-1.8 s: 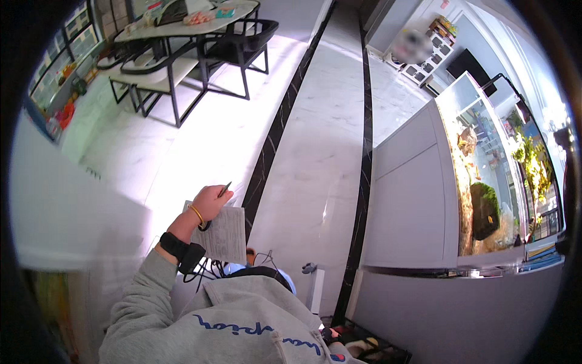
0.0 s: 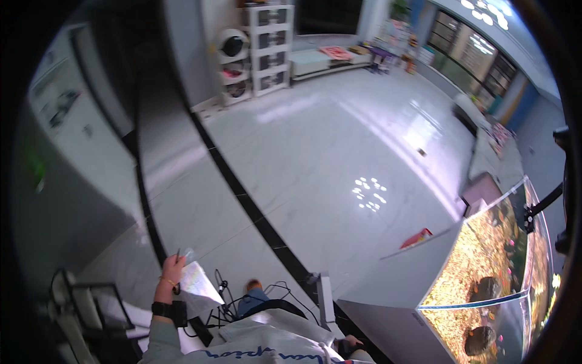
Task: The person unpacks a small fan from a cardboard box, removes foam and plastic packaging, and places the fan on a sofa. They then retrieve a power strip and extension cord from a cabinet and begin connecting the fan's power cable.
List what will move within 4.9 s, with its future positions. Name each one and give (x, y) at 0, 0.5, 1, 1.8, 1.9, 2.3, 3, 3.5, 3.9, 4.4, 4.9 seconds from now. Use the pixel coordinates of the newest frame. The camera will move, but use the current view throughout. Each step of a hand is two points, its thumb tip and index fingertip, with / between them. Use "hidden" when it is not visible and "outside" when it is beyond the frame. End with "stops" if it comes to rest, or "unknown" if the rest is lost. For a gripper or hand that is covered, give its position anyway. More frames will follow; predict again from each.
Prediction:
black-handled scissors: (176, 273) (244, 145) (331, 109) (418, 102) (423, 101) (438, 102) (456, 108) (462, 127) (461, 134) (458, 138) (455, 138)
printed instruction sheet: (200, 286) (253, 163) (334, 126) (416, 107) (423, 107) (439, 109) (456, 112) (462, 129) (461, 135) (458, 139) (454, 138)
white folding stand base: hidden (341, 245) (387, 194) (443, 160) (448, 158) (462, 154) (469, 152) (470, 160) (467, 161) (462, 164) (456, 165)
small bag with white star-shaped plate: (188, 256) hidden hidden (423, 107) (429, 109) (442, 109) (459, 116) (463, 136) (463, 139) (459, 143) (455, 143)
left hand: (183, 259)/(181, 266) (256, 138)/(251, 143) (341, 108)/(335, 111) (424, 104)/(420, 104) (429, 103)/(425, 103) (443, 103)/(440, 103) (459, 112)/(457, 111) (463, 131)/(461, 130) (462, 136)/(460, 135) (459, 140)/(457, 138) (456, 141)/(454, 139)

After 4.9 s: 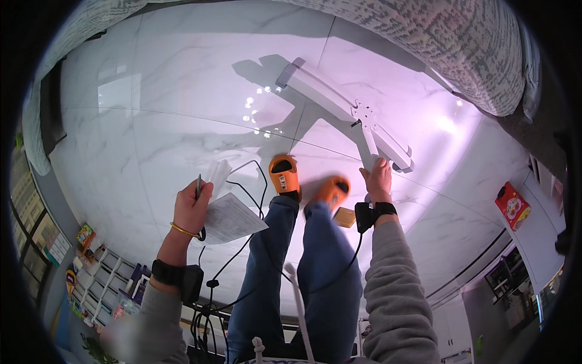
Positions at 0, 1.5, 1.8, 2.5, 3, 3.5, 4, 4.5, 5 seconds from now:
black-handled scissors: (198, 197) (139, 363) hidden hidden hidden hidden hidden outside outside
printed instruction sheet: (233, 219) (202, 324) (94, 281) hidden hidden hidden hidden hidden hidden
white folding stand base: (355, 116) (351, 144) stops
small bag with white star-shaped plate: (218, 175) (195, 241) (84, 230) hidden hidden hidden hidden hidden hidden
left hand: (210, 184)/(207, 196) (111, 347)/(130, 350) unknown
right hand: (362, 172)/(378, 162) (384, 298)/(404, 265) (62, 332)/(45, 291) unknown

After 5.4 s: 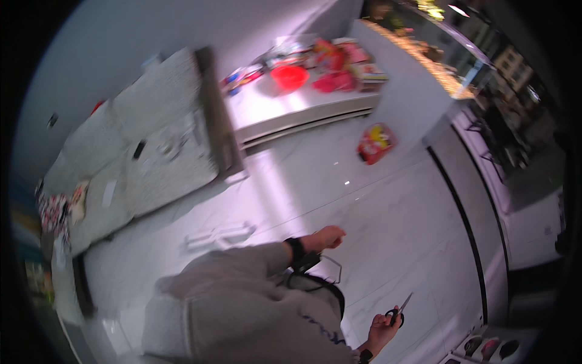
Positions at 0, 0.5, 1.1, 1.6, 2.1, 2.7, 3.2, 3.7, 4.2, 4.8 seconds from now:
black-handled scissors: (398, 313) (459, 211) (491, 170) (497, 141) (495, 125) (477, 75) (469, 46) (453, 21) (444, 16) hidden
left hand: (341, 240)/(345, 237) (407, 179)/(408, 178) (461, 139)/(462, 140) (472, 120)/(472, 122) (473, 102)/(473, 103) (457, 77)/(456, 76) (450, 57)/(449, 57) (439, 46)/(439, 46) (442, 44)/(441, 44) (449, 54)/(449, 53)
right hand: (402, 315)/(398, 307) (464, 215)/(459, 213) (494, 172)/(493, 174) (500, 143)/(499, 145) (497, 126)/(496, 126) (479, 75)/(478, 77) (471, 47)/(470, 47) (454, 21)/(454, 21) (445, 17)/(444, 15) (454, 28)/(453, 29)

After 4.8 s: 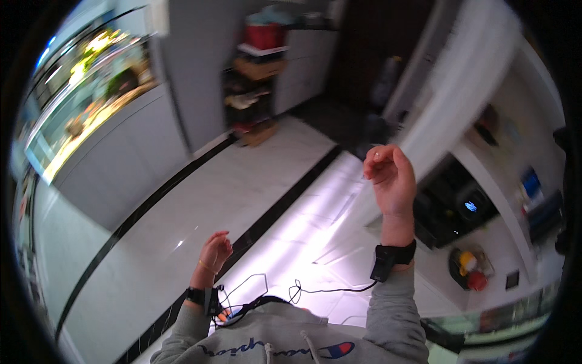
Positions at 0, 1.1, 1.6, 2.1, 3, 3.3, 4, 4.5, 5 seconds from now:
left hand: (222, 237)/(225, 234) (52, 250)/(54, 246) (38, 241)/(39, 238) (33, 212)/(34, 210) (56, 155)/(58, 155) (61, 149)/(62, 149) (66, 120)/(68, 120) (76, 102)/(78, 102) (96, 93)/(98, 95)
right hand: (397, 149)/(378, 160) (53, 245)/(54, 244) (35, 233)/(39, 232) (33, 198)/(36, 200) (88, 163)/(86, 164) (91, 164)/(91, 165) (93, 122)/(93, 124) (89, 95)/(89, 96) (103, 95)/(103, 96)

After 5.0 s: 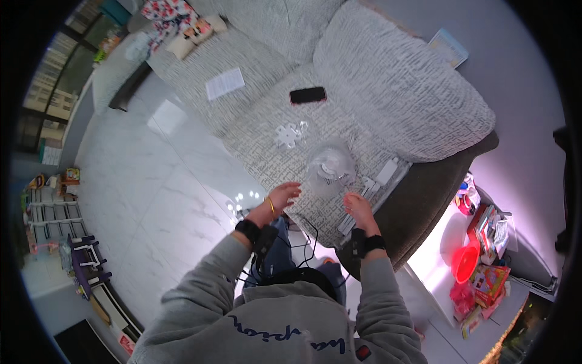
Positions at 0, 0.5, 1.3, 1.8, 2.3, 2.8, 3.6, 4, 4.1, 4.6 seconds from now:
small white fan head: (331, 166) (329, 168) (331, 190) (352, 206) (317, 187) (318, 179) stops
large translucent plastic bag: (331, 167) (329, 161) (335, 186) (290, 144) (308, 75) (327, 74) stops
white articulated arm with control box: (375, 187) (375, 187) (375, 187) (375, 187) (375, 187) (367, 200) (365, 197) (363, 195) (362, 196) (353, 204)
left hand: (297, 189)/(300, 185) (303, 172)/(304, 172) (310, 176)/(309, 184) (244, 104)/(252, 106) (293, 70)/(296, 64) (312, 177)/(316, 173) (361, 194)/(359, 193) (355, 199)/(358, 190) (354, 200)/(358, 190) (333, 194)/(336, 179)
right hand: (349, 198)/(345, 197) (327, 175)/(337, 165) (342, 205)/(347, 192) (362, 221)/(369, 207) (317, 193)/(320, 181) (359, 204)/(368, 208) (347, 211)/(359, 205) (347, 207)/(364, 199) (349, 206)/(363, 198) (352, 211)/(357, 202)

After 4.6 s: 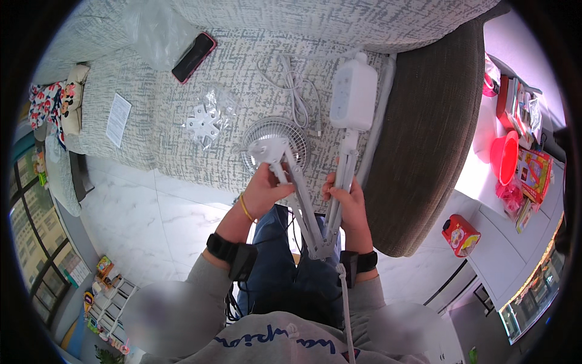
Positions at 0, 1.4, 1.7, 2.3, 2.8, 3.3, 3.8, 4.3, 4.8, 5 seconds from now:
white articulated arm with control box: (327, 187) (311, 265) (315, 262) (326, 262) (287, 251) (242, 224) (230, 189) (208, 134) (229, 133) (248, 134)
long pole in white wrapping: (378, 118) (378, 118) (378, 118) (378, 118) (378, 118) (378, 118) (378, 118) (374, 137) (371, 147) (392, 172)
left hand: (290, 186)/(285, 155) (269, 193)/(269, 186) (274, 198)/(280, 186) (286, 200)/(295, 192) (257, 209)/(266, 201) (202, 214)/(205, 207) (148, 183)/(159, 193) (104, 166)/(118, 178) (121, 142)/(130, 143) (138, 139)/(147, 146)
right hand: (333, 190)/(336, 164) (437, 224)/(470, 187) (460, 238)/(499, 189) (454, 209)/(482, 175) (415, 179)/(434, 146) (348, 171)/(351, 154) (312, 150)/(305, 144) (359, 160)/(365, 156) (358, 161)/(359, 166) (373, 202)/(372, 214)

